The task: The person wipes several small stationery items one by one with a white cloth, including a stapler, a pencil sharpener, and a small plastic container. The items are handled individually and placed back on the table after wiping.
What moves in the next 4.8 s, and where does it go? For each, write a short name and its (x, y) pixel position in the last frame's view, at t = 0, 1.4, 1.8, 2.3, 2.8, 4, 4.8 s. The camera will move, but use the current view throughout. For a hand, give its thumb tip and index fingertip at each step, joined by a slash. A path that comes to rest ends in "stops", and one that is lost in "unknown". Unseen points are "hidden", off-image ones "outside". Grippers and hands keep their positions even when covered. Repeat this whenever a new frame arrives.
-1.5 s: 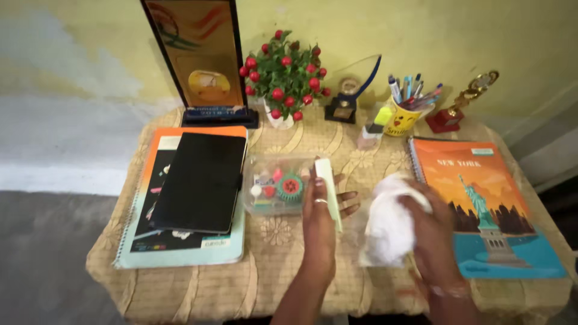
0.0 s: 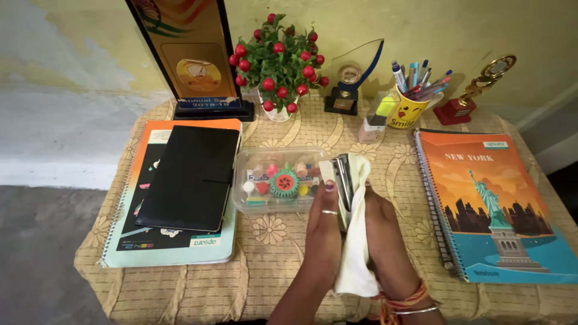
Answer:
white stapler: (340, 188) hidden (384, 199) (369, 202) (376, 188) (364, 165) (296, 148)
white cloth: (358, 230) (342, 177) (402, 179) (351, 186) (386, 187) (334, 189) (331, 224)
left hand: (328, 188)/(347, 180) (344, 210)/(332, 173) (380, 221)/(376, 188) (363, 214)/(371, 185) (365, 209)/(373, 175) (344, 206)/(341, 165) (243, 208)/(227, 170)
right hand: (367, 188)/(343, 195) (345, 180)/(356, 161) (419, 168)/(405, 163) (379, 179)/(381, 158) (407, 187)/(381, 172) (349, 171)/(360, 155) (313, 180)/(295, 154)

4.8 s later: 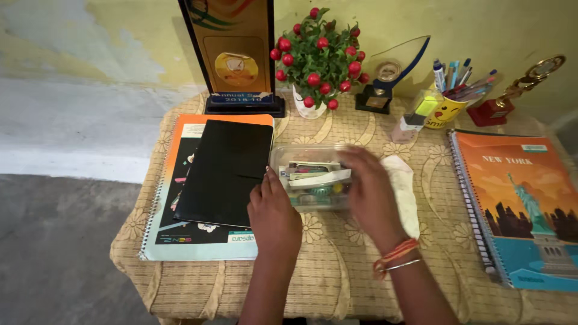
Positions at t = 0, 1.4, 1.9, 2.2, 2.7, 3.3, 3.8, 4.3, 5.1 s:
white cloth: (403, 194) (403, 194) (403, 194) (403, 194) (403, 194) (403, 194) (416, 237) (396, 222) (396, 222)
clear plastic box of paints: (312, 178) (335, 156) stops
New York spiral notebook: (522, 208) (522, 208) (522, 208) (522, 208) (522, 208) (522, 208) (522, 208) (560, 209) (572, 206)
left hand: (281, 208)/(268, 169) (254, 178)/(228, 153) (249, 186)/(217, 171) (275, 197)/(265, 164) (239, 185)/(214, 159) (229, 208)/(192, 182) (362, 228)/(338, 193) (490, 271)/(486, 230) (490, 270)/(486, 264)
right hand: (357, 182)/(340, 156) (348, 184)/(354, 150) (343, 183)/(353, 148) (333, 188)/(338, 152) (281, 203)/(291, 157) (244, 273)/(244, 213) (412, 210)/(415, 191) (485, 223)/(494, 201) (499, 217)/(511, 198)

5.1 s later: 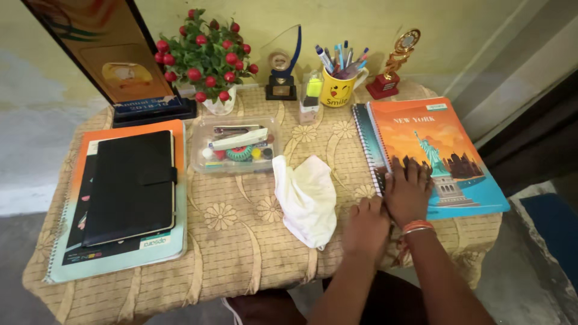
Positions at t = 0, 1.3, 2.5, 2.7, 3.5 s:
New York spiral notebook: (432, 155) (423, 167) stops
left hand: (379, 224)/(378, 220) (234, 223)/(203, 176) (236, 211)/(208, 170) stops
right hand: (387, 176)/(395, 158) (302, 200)/(310, 164) (314, 192)/(323, 162) stops

